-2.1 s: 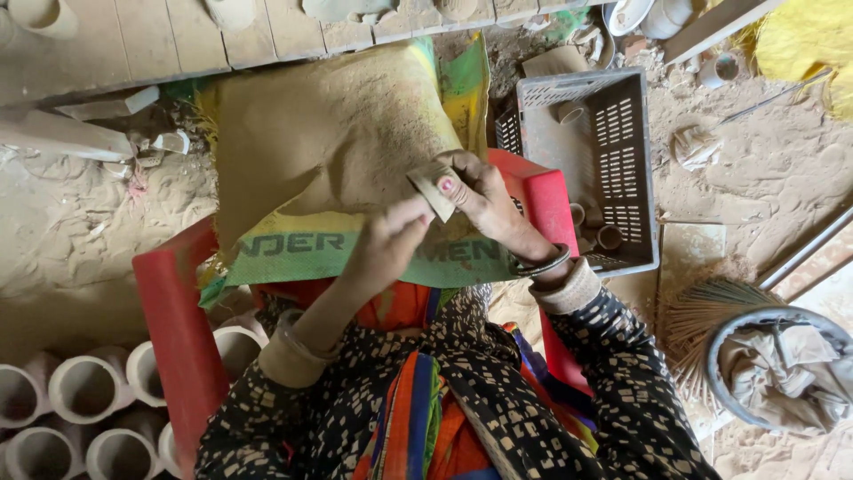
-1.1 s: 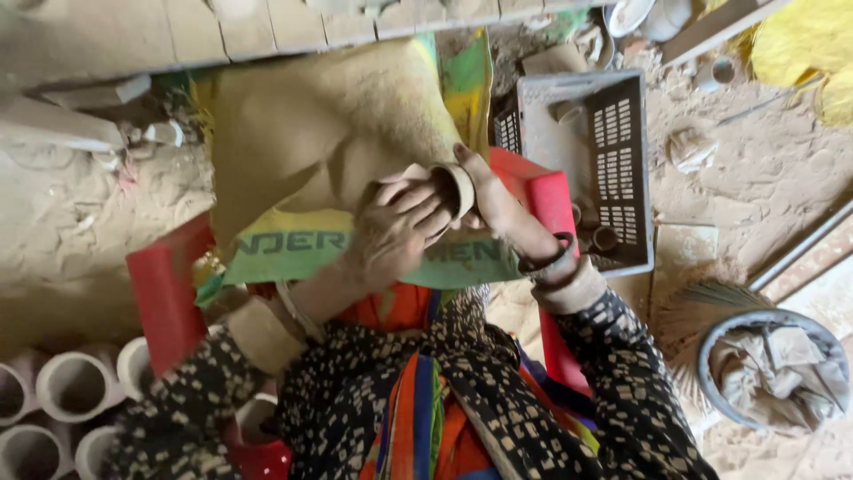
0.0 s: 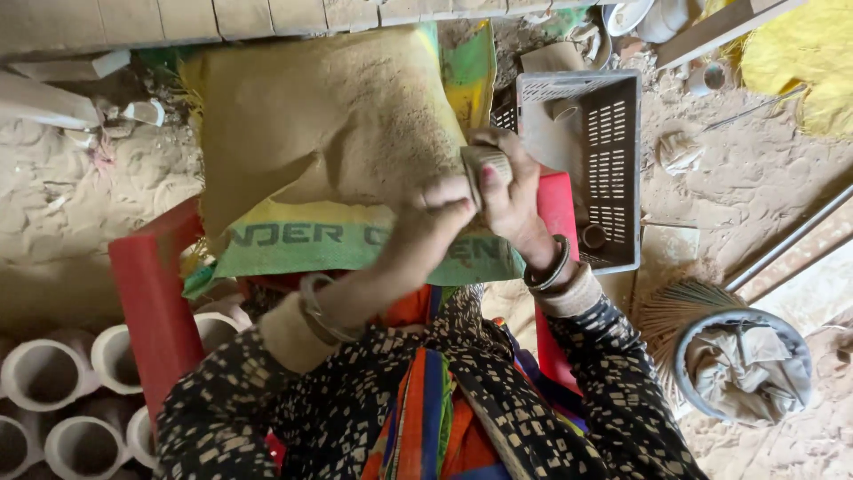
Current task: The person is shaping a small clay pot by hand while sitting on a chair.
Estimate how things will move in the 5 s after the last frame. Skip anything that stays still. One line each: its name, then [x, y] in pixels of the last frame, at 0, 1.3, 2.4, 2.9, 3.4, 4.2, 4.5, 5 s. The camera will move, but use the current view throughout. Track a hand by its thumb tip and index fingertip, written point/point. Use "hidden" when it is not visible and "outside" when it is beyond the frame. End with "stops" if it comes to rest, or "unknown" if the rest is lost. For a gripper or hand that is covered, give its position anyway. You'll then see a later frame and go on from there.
small ribbed clay cup: [485, 173] [483, 178] [518, 129] [430, 192] [498, 187] [496, 182] [498, 183] [496, 170]
piece of sandpaper: [446, 191] [427, 155] [311, 155] [402, 172] [363, 181] [442, 194] [463, 193] [422, 211]
left hand: [473, 207]/[480, 206] [454, 198]/[462, 181] [319, 161]/[330, 120] [374, 169]/[379, 135] [339, 190]/[344, 166] [431, 225]/[434, 182] [471, 237]/[482, 205] [455, 229]/[466, 193]
right hand: [491, 160]/[468, 147] [501, 147]/[460, 159] [482, 176]/[485, 162] [445, 200]/[451, 155] [506, 143]/[468, 179] [512, 143]/[470, 161] [511, 145]/[467, 159] [516, 140]/[471, 144]

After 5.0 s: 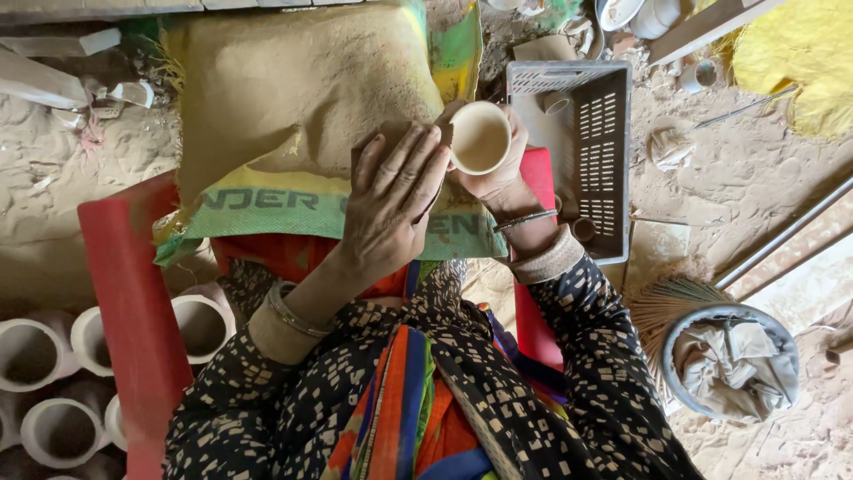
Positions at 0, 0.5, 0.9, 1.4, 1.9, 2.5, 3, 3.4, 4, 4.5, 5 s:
small ribbed clay cup: [478, 137] [443, 124] [426, 117] [411, 150] [406, 153] [424, 138] [430, 136] [443, 123] [453, 129] [447, 134] [424, 137]
piece of sandpaper: [400, 167] [393, 149] [371, 159] [361, 144] [370, 156] [362, 146] [372, 135] [387, 130] [395, 114] [398, 135] [360, 134]
left hand: [433, 189]/[444, 147] [413, 174]/[410, 128] [356, 150]/[364, 126] [336, 145]/[363, 106] [351, 145]/[385, 115] [343, 146]/[357, 112] [379, 172]/[370, 112] [443, 181]/[431, 129] [451, 161]/[442, 113] [447, 165]/[439, 123] [350, 152]/[365, 142]
right hand: [499, 106]/[454, 108] [485, 94]/[445, 102] [464, 97]/[426, 91] [403, 192]/[430, 111] [422, 189]/[410, 152] [459, 145]/[447, 133] [468, 126]/[442, 118] [466, 130]/[446, 120] [472, 127]/[454, 123] [468, 133]/[450, 128] [461, 134]/[434, 122]

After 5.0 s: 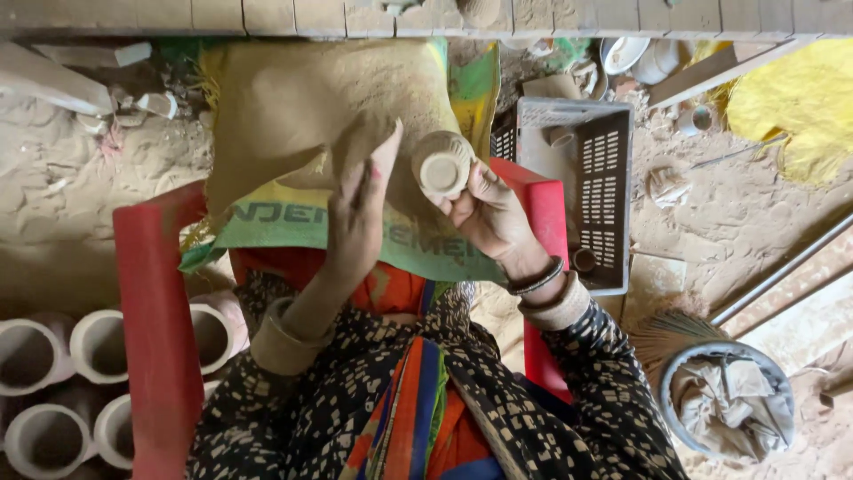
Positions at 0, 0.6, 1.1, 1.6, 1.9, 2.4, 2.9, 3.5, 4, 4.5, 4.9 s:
small ribbed clay cup: [444, 164] [456, 150] [456, 151] [437, 170] [447, 163] [460, 154] [439, 163] [457, 166] [456, 170] [467, 155] [470, 154]
piece of sandpaper: [384, 157] [407, 150] [410, 157] [406, 157] [411, 153] [421, 167] [397, 177] [391, 179] [389, 166] [389, 172] [393, 173]
left hand: [374, 173]/[387, 165] [460, 197]/[453, 155] [453, 189]/[449, 151] [401, 175]/[417, 162] [418, 192]/[419, 148] [464, 206]/[461, 167] [388, 163]/[410, 152] [371, 172]/[400, 157] [369, 181]/[395, 172] [367, 178]/[394, 160] [373, 182]/[398, 171]
right hand: [479, 164]/[454, 151] [474, 167]/[457, 153] [472, 167]/[464, 162] [463, 181]/[442, 151] [475, 172]/[449, 147] [479, 165]/[462, 151] [452, 195]/[455, 172] [471, 201]/[464, 164] [452, 211]/[451, 181] [501, 172]/[480, 140] [508, 159]/[490, 136]

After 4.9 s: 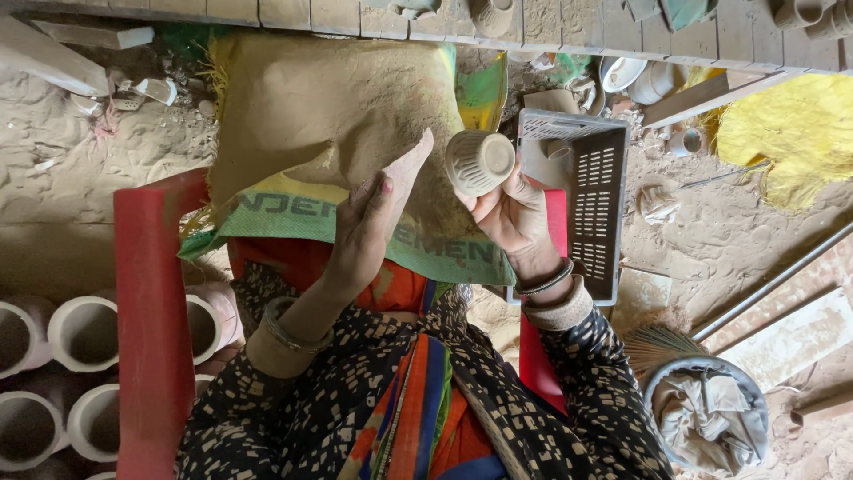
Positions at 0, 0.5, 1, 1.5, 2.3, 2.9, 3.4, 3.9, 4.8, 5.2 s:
small ribbed clay cup: [480, 161] [481, 186] [479, 191] [471, 186] [448, 166] [449, 180] hidden hidden [423, 196] [430, 194]
piece of sandpaper: [405, 175] [424, 178] [437, 185] [410, 165] [404, 191] [428, 173] [433, 167] [430, 157] [425, 161] [409, 153]
left hand: [386, 182]/[409, 172] [412, 204]/[427, 158] [465, 243]/[473, 196] [388, 169]/[418, 137] [384, 170]/[407, 134] [431, 203]/[430, 156] [464, 210]/[457, 164] [454, 198]/[445, 158] [404, 159]/[418, 158] [386, 156]/[413, 146]
right hand: [516, 169]/[500, 144] [507, 172]/[480, 161] [499, 158]/[471, 162] [509, 155]/[477, 163] [453, 202]/[453, 177] [446, 205]/[448, 181] [460, 200]/[459, 172] [457, 205]/[449, 172] [441, 224]/[429, 205] [434, 229]/[428, 211]

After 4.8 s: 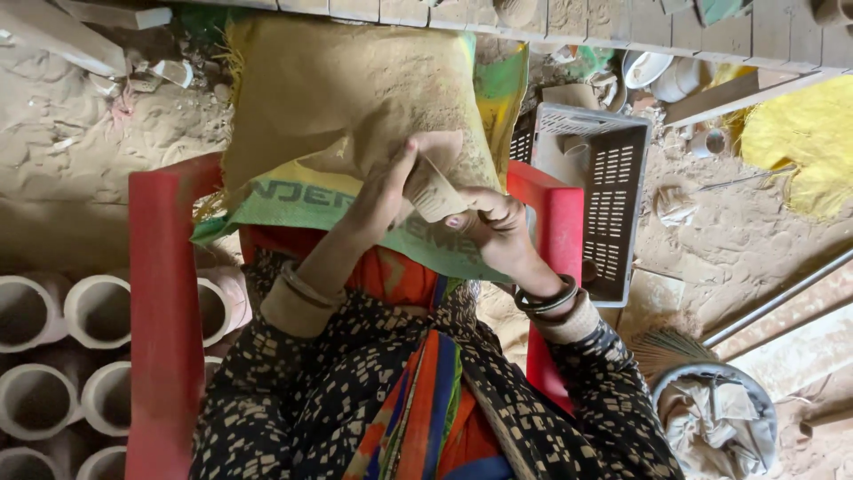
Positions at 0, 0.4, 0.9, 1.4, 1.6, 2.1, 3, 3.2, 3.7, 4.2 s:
small ribbed clay cup: [435, 189] [441, 188] [441, 202] [441, 217] [454, 202] [427, 208] [436, 214] [436, 215] stops
piece of sandpaper: [437, 153] [421, 146] [439, 158] [437, 167] [429, 162] [439, 167] [457, 155] [471, 163] [444, 173] [439, 155]
left hand: [416, 151]/[430, 150] [398, 149]/[425, 138] [473, 204]/[469, 155] [450, 197]/[444, 158] [459, 193]/[448, 140] [410, 168]/[439, 150] [443, 164]/[461, 134] [455, 191]/[461, 143] [418, 168]/[452, 162] [440, 174]/[453, 134]
right hand: [452, 218]/[441, 198] [445, 223]/[439, 205] [456, 210]/[451, 200] [454, 219]/[440, 203] [447, 225]/[439, 221] [426, 244]/[421, 215] [451, 234]/[438, 218] [472, 219]/[467, 203] [423, 259]/[425, 219] [444, 244]/[433, 231]

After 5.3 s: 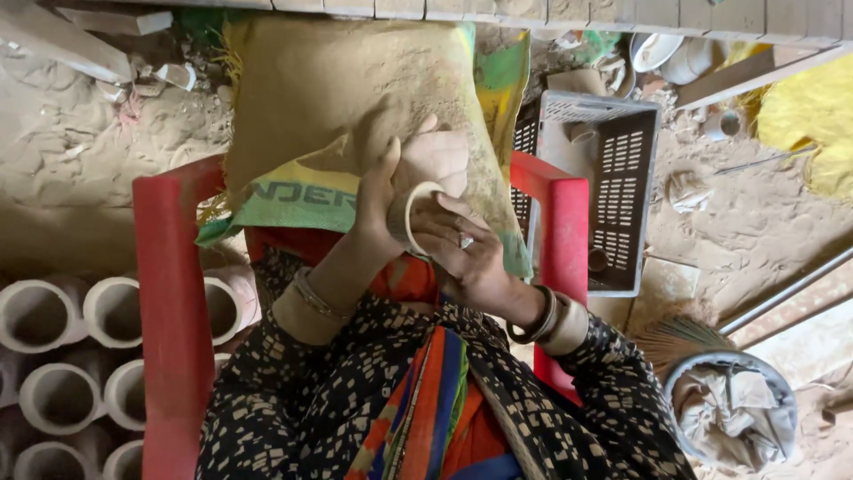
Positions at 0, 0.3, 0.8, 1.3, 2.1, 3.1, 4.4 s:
small ribbed clay cup: [418, 217] [448, 199] [422, 220] [472, 160] [476, 151] [487, 157] [490, 148]
piece of sandpaper: [436, 163] [435, 157] [424, 147] [388, 159] [429, 160] [451, 156] [459, 169]
left hand: [392, 143]/[443, 126] [394, 146]/[432, 121] [377, 119]/[420, 98] [349, 141]/[380, 105] [472, 226]/[466, 161] [494, 205]/[487, 156] [489, 207]/[499, 174]
right hand: [444, 242]/[450, 188] [458, 210]/[452, 188] [435, 249]/[428, 234] [508, 157]/[487, 146] [505, 167]/[480, 142] [511, 162]/[498, 158] [516, 158]/[498, 151]

